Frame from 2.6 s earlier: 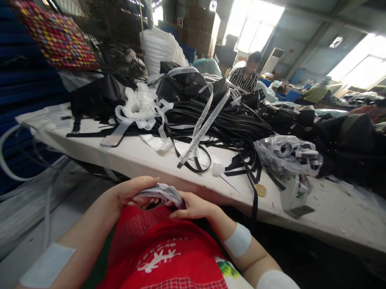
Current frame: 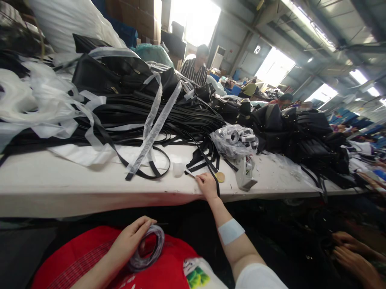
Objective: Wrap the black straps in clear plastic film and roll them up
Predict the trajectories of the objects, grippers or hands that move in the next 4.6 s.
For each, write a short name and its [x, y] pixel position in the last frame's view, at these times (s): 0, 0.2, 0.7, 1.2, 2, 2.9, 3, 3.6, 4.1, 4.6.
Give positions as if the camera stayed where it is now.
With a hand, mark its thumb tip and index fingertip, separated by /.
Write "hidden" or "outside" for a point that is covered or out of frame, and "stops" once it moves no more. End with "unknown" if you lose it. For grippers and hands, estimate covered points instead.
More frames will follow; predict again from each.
black strap in clear film: [148, 246] [148, 246] [148, 245] [148, 247] [144, 252] [145, 252] [145, 252] [146, 253] [146, 254] [133, 257]
white paper strip: [192, 175] [191, 175] [191, 175] [192, 174] [153, 240] [151, 229] [151, 229] [150, 229] [148, 236] [139, 243]
right hand: [197, 177]/[196, 178] [195, 179]/[196, 179] [195, 180]/[196, 179] [197, 178]/[197, 179] [164, 231]/[167, 231] [146, 223]/[148, 220] [147, 222]/[149, 219] [152, 223]/[149, 225] [149, 234]/[154, 229] [152, 245]/[141, 240]

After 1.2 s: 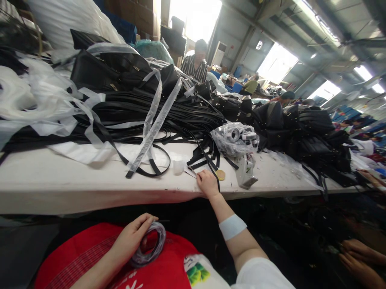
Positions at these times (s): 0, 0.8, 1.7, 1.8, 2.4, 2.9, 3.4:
black strap in clear film: [149, 243] [144, 248] [145, 248] [146, 248] [146, 249] [146, 250] [134, 253]
white paper strip: [192, 172] [149, 239] [150, 227] [150, 227] [148, 228] [144, 235] [133, 243]
right hand: [198, 175]/[197, 177] [164, 228]/[167, 228] [147, 220]/[149, 217] [147, 219]/[150, 216] [152, 219]/[150, 221] [150, 231]/[154, 225] [152, 241]/[142, 236]

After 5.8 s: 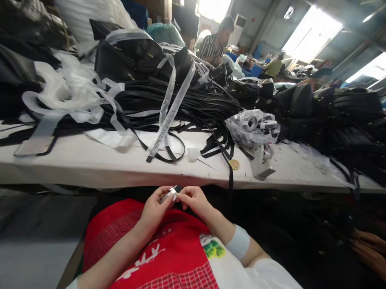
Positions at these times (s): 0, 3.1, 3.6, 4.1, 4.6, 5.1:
black strap in clear film: [173, 112] [196, 139] [182, 156] [163, 179] [162, 206] [164, 201]
right hand: [176, 195]/[179, 202] [190, 157]/[190, 144] unknown

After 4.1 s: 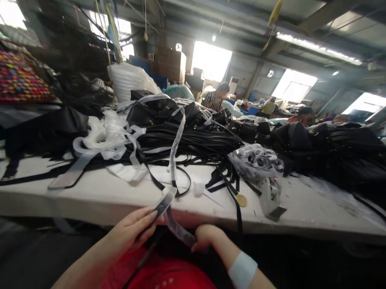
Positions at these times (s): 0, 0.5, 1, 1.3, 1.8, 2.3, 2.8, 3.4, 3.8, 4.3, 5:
black strap in clear film: [169, 215] [166, 247] [167, 242] [165, 226] [170, 221] [142, 220] [159, 228] [167, 220] [150, 230] [172, 223] [150, 201]
left hand: [159, 213]/[163, 225] [162, 239]/[163, 253] [150, 241]/[144, 273] [148, 212]/[154, 216] [164, 218]/[168, 233] [145, 207]/[151, 202] [153, 208]/[162, 232] [158, 218]/[156, 235] [141, 205]/[152, 224] [162, 219]/[158, 236] [142, 190]/[150, 188]
right hand: [190, 247]/[193, 239] [175, 231]/[180, 247] [181, 226]/[187, 240] [163, 258]/[161, 254] [180, 207]/[180, 209] [154, 278]/[147, 286] [167, 231]/[162, 219] [178, 214]/[179, 211] [158, 234]/[154, 228] [175, 228]/[173, 231] [158, 244]/[154, 261]

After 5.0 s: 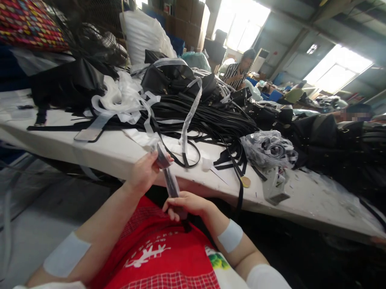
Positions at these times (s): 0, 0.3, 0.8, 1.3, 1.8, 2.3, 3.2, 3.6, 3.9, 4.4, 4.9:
black strap in clear film: [165, 164] [172, 176] [170, 192] [174, 212] [177, 217] [177, 216] [174, 219] [174, 219] [172, 219] [175, 220] [175, 220]
white paper strip: [219, 175] [219, 175] [219, 175] [219, 175] [218, 171] [219, 170] [195, 195] [186, 209] [178, 206] [181, 204] [181, 201]
left hand: [158, 152]/[166, 153] [177, 181]/[175, 179] [170, 173]/[174, 194] [183, 195]/[184, 196] [183, 199]/[185, 203] [183, 198]/[184, 202] [179, 199]/[181, 204] [177, 199]/[180, 204] [177, 199]/[180, 203] [182, 203]/[181, 209] [181, 202]/[181, 208]
right hand: [170, 200]/[166, 211] [183, 182]/[177, 194] [182, 187]/[177, 184] [179, 207]/[182, 206] [223, 177]/[222, 175] [223, 176]/[222, 178] [191, 222]/[188, 195] [188, 208]/[182, 209] [176, 214]/[176, 213] [180, 198]/[182, 201] [180, 199]/[179, 204]

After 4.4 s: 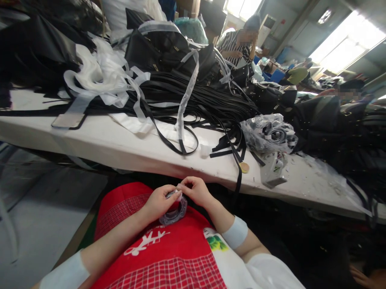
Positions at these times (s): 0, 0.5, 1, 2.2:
right hand: [178, 187]/[181, 189] [178, 188]/[178, 192] [182, 193]/[181, 194] [272, 171]/[269, 167]

